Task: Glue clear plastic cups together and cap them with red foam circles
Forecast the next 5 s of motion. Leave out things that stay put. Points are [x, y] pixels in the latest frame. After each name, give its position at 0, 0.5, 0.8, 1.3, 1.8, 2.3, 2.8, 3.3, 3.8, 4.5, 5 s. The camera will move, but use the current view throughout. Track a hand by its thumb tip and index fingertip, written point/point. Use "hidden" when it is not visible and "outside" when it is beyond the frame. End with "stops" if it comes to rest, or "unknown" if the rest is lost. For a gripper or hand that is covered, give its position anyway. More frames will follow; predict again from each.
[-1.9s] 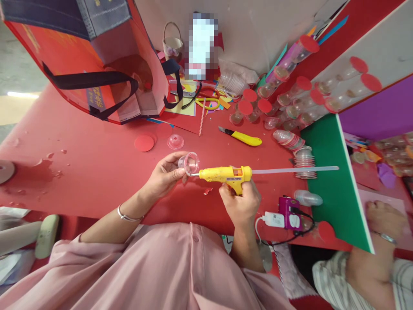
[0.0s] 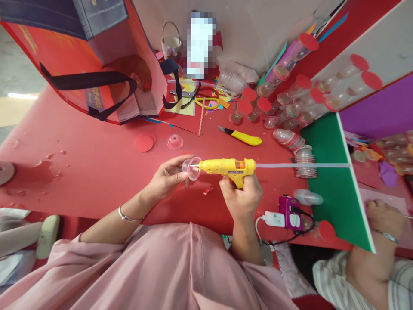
right hand: [230, 177]/[233, 173] [218, 176]/[235, 162] [222, 176]/[232, 165] [227, 178]/[233, 166] [229, 176]/[233, 165] [232, 174]/[237, 170] [235, 174]/[238, 169] [231, 176]/[235, 170] [235, 175]/[238, 169] [236, 176]/[238, 171] [237, 179]/[238, 172]

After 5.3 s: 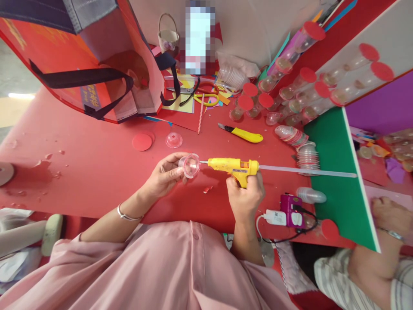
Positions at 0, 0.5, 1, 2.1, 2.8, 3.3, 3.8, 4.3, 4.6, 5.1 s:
yellow hot glue gun: [236, 167] [236, 166] [237, 165] [232, 175] [234, 167] [236, 163] stops
clear plastic cup: [190, 165] [190, 166] [193, 170] [188, 161] [173, 152] [184, 155] [164, 145] [155, 144] [147, 142] [148, 142]
red foam circle: hidden hidden hidden hidden [187, 158] [187, 158] [185, 155] [190, 157] [160, 204] [190, 162]
left hand: [184, 170]/[190, 157] [183, 170]/[189, 158] [186, 174]/[192, 161] [182, 167]/[187, 154] [176, 159]/[173, 144] [188, 162]/[181, 147] [170, 151]/[154, 138] [160, 152]/[146, 138] [151, 150]/[136, 138] [155, 150]/[139, 136]
right hand: [239, 178]/[239, 171] [238, 177]/[238, 172] [239, 176]/[240, 171] [236, 184]/[236, 177] [228, 177]/[239, 174] [237, 175]/[240, 166] [187, 160]/[192, 151] [195, 163]/[192, 152] [169, 199]/[161, 195] [196, 162]/[193, 163]

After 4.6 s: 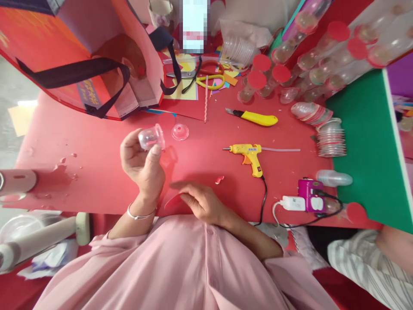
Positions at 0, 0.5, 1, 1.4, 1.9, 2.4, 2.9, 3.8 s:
clear plastic cup: [152, 138] [154, 136] [182, 162] [185, 165] [185, 165] [185, 165] [187, 162] hidden
red foam circle: [173, 199] [198, 154] [190, 164] stops
left hand: [157, 145]/[140, 135] [162, 146]/[143, 132] [186, 167]/[181, 152] [192, 169]/[188, 159] [192, 170]/[190, 159] [192, 170]/[190, 159] [191, 169]/[189, 159] [198, 188]/[200, 152]
right hand: [182, 194]/[172, 190] [205, 154]/[202, 155] [215, 170]/[209, 160] [217, 173]/[210, 166] [217, 173]/[210, 166] [218, 173]/[210, 166] [215, 176]/[210, 166] unknown

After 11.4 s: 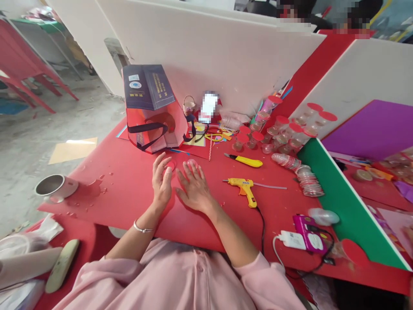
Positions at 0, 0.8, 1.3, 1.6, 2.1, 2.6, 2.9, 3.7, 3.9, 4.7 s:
left hand: [169, 169]/[171, 161] [172, 172]/[179, 164] [176, 173]/[182, 166] [171, 171]/[178, 166] [176, 172]/[183, 169] [176, 172]/[183, 169] [177, 172]/[184, 170] [177, 173]/[183, 171] [177, 173]/[183, 170] [192, 182]/[195, 178]
right hand: [175, 190]/[176, 171] [177, 189]/[177, 170] [176, 192]/[176, 173] [180, 186]/[178, 172] [193, 190]/[190, 186] [190, 192]/[188, 183] [193, 192]/[189, 184] [187, 196]/[186, 186] [188, 196]/[187, 187] [193, 196]/[190, 185]

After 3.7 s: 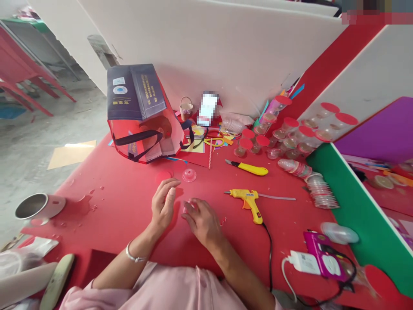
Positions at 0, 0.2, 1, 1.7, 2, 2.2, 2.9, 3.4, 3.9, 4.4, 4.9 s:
clear plastic cup: [188, 208] [188, 207] [193, 205] [195, 200] [197, 198] [198, 197] [193, 203] stops
left hand: [171, 190]/[179, 185] [171, 190]/[179, 184] [189, 198]/[193, 193] [193, 203]/[199, 202] [194, 207]/[200, 204] [195, 206]/[201, 205] [195, 203]/[197, 197] [193, 203]/[195, 194] [184, 194]/[185, 186] [192, 202]/[195, 202] [194, 201]/[194, 195]
right hand: [184, 214]/[183, 202] [185, 213]/[184, 202] [191, 213]/[188, 200] [200, 206]/[198, 190] [203, 211]/[198, 192] [203, 211]/[198, 192] [202, 209]/[197, 192] [199, 207]/[195, 189] [190, 207]/[188, 196] [195, 207]/[198, 188] [197, 208]/[195, 191]

